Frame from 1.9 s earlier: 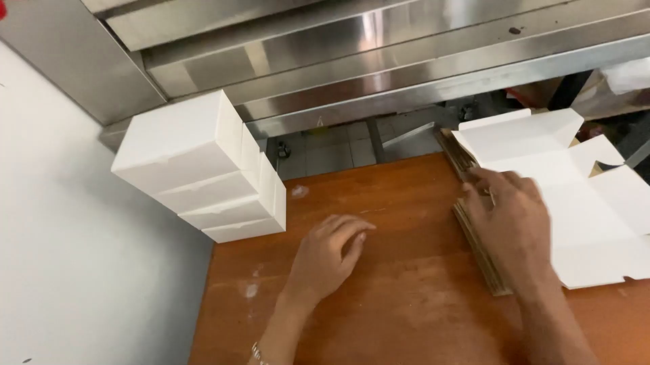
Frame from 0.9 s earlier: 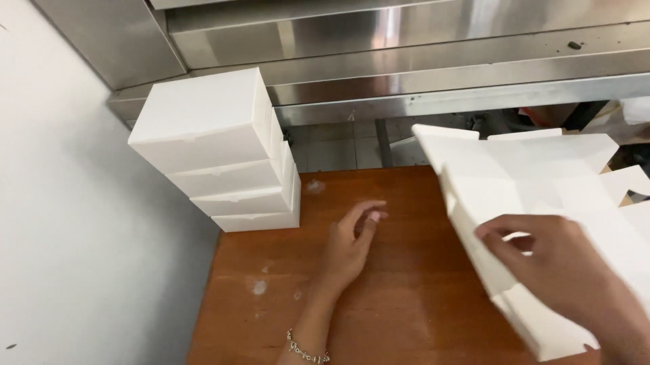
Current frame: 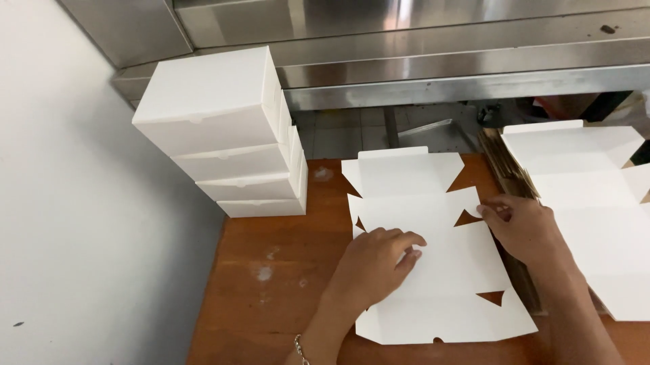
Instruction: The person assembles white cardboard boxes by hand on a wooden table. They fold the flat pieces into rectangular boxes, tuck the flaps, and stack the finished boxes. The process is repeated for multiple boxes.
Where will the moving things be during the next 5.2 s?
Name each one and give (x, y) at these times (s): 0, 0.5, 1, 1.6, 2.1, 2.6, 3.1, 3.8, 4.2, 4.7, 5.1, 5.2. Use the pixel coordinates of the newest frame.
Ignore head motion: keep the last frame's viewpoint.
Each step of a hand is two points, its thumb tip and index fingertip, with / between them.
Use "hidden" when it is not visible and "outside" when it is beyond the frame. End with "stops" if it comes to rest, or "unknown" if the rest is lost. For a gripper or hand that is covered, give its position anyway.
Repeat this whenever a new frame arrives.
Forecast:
white cardboard folding box: (427, 248) (420, 246) (390, 244) (387, 248) (377, 247) (383, 239) (386, 238) (400, 233) (403, 230) (399, 231) stops
left hand: (414, 252)/(422, 247) (420, 253)/(432, 249) (437, 280)/(469, 273) (430, 267)/(439, 277) (426, 259)/(424, 240) (426, 259)/(424, 253) (432, 258)/(432, 264) (437, 255)/(432, 250) (435, 255)/(432, 259) (437, 256)/(431, 262) stops
right hand: (484, 208)/(484, 207) (475, 234)/(481, 229) (444, 223)/(456, 203) (461, 205)/(454, 205) (454, 216)/(447, 179) (443, 212)/(434, 225) (440, 219)/(434, 228) (455, 220)/(442, 214) (450, 223)/(442, 214) (448, 225)/(439, 217) (443, 232)/(438, 228) (453, 234)/(437, 229)

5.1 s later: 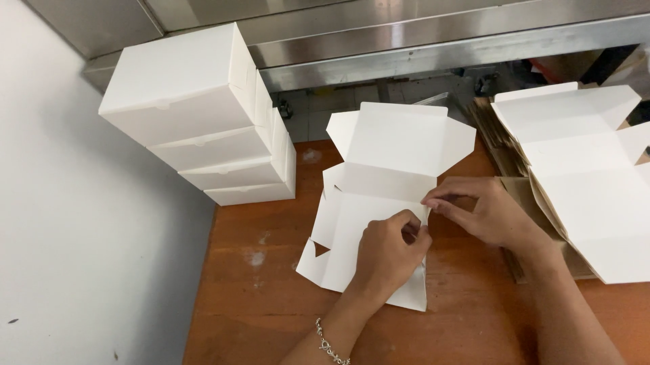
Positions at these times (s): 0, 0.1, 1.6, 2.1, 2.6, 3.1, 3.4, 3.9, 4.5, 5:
white cardboard folding box: (384, 207) (382, 207) (369, 196) (364, 198) (355, 201) (352, 205) (351, 203) (349, 201) (364, 189) (367, 197)
left hand: (424, 230)/(420, 242) (425, 232)/(419, 241) (408, 228)/(402, 225) (394, 225)/(386, 240) (391, 222)/(386, 239) (388, 225)/(380, 245) (386, 229)/(380, 246) (389, 223)/(385, 242) (349, 201)/(359, 201) (301, 225)/(341, 210)
right hand: (429, 207)/(425, 203) (440, 208)/(424, 204) (419, 211)/(406, 195) (395, 279)/(429, 287) (419, 245)/(444, 259) (413, 241)/(441, 258) (410, 234)/(430, 257) (399, 221)/(425, 244) (436, 187)/(449, 195) (424, 190)/(427, 144)

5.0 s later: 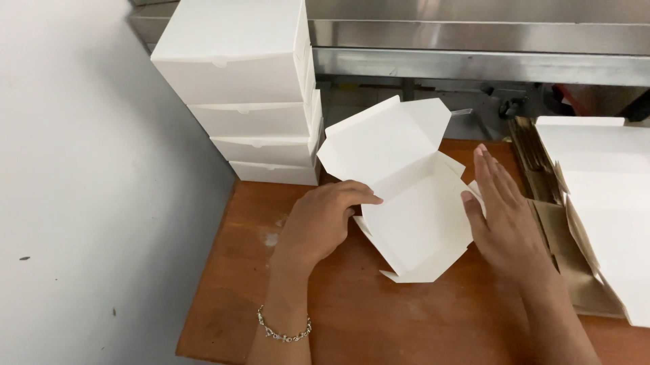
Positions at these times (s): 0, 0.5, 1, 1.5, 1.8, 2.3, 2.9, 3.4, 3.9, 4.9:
white cardboard folding box: (406, 195) (408, 193) (414, 192) (423, 182) (422, 182) (420, 180) (419, 169) (425, 167) (417, 167) (414, 166)
left hand: (333, 213)/(377, 204) (345, 224)/(381, 216) (377, 217)/(390, 216) (391, 209)/(393, 217) (387, 207)/(400, 210) (388, 212)/(402, 217) (364, 196)/(390, 201) (373, 201)/(401, 206) (388, 193)/(409, 191) (397, 203)/(391, 201)
right hand: (466, 197)/(478, 151) (469, 195)/(465, 165) (471, 195)/(465, 164) (439, 251)/(436, 246) (442, 234)/(451, 229) (427, 234)/(417, 216) (448, 225)/(450, 218) (464, 217)/(463, 214) (438, 221)/(431, 207) (426, 223)/(424, 203)

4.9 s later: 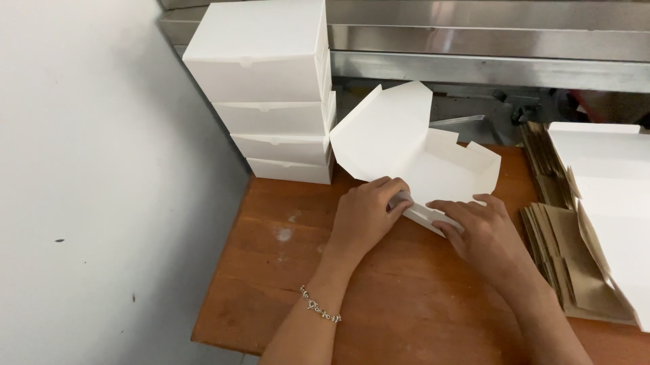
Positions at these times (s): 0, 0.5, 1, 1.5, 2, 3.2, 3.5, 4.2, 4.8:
white cardboard folding box: (427, 167) (431, 165) (443, 193) (455, 192) (451, 194) (453, 192) (451, 191) (452, 190) (457, 202)
left hand: (408, 203)/(402, 201) (416, 200)/(425, 201) (422, 199)/(425, 204) (419, 202)/(427, 202) (419, 202)/(429, 203) (423, 192)/(424, 191) (401, 174)/(392, 173) (403, 183)/(404, 163) (410, 181)/(403, 163)
right hand: (437, 224)/(435, 204) (440, 222)/(432, 207) (453, 202)/(452, 197) (523, 185)/(509, 173) (506, 192)/(496, 181) (495, 195)/(496, 189) (493, 194)/(501, 191) (533, 176)/(564, 148) (545, 176)/(545, 151)

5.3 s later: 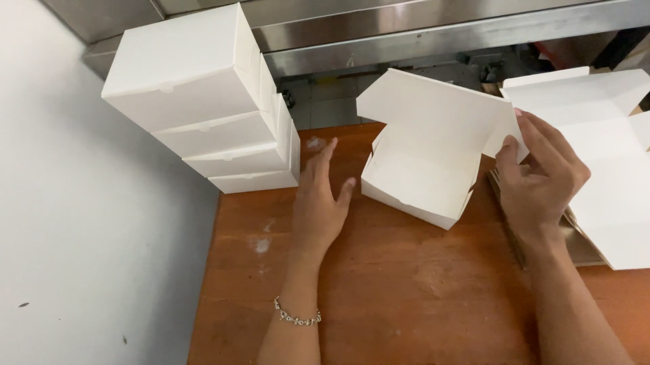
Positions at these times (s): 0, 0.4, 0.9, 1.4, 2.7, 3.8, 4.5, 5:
white cardboard folding box: (429, 162) (409, 163) (404, 159) (404, 160) (401, 162) (404, 168) (424, 162) (432, 167)
left hand: (351, 180)/(334, 140) (411, 208)/(400, 186) (368, 188)/(379, 181) (382, 203)/(379, 199) (368, 195)/(370, 174) (365, 183)/(347, 147) (365, 196)/(381, 173) (371, 193)/(375, 167)
right hand: (515, 138)/(518, 115) (463, 178)/(448, 144) (411, 207)/(409, 162) (411, 200)/(404, 157) (398, 206)/(400, 179) (413, 197)/(405, 173) (421, 177)/(431, 161) (397, 189)/(412, 160)

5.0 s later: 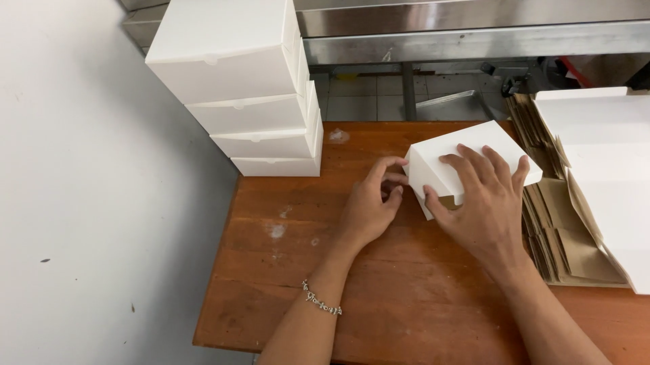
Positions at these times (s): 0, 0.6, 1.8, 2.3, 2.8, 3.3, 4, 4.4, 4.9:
white cardboard folding box: (467, 169) (464, 170) (452, 173) (449, 167) (444, 162) (437, 161) (431, 176) stops
left hand: (399, 190)/(407, 164) (449, 222)/(407, 144) (436, 224)/(419, 151) (438, 217)/(407, 138) (448, 203)/(394, 136) (438, 202)/(399, 134) (389, 223)/(396, 152) (389, 223)/(397, 153) (399, 202)/(407, 167)
right hand: (427, 188)/(447, 160) (449, 179)/(455, 156) (423, 194)/(427, 172) (441, 183)/(435, 162) (447, 176)/(442, 153) (435, 181)/(426, 160) (461, 193)/(454, 168) (459, 198)/(454, 174) (469, 186)/(457, 172)

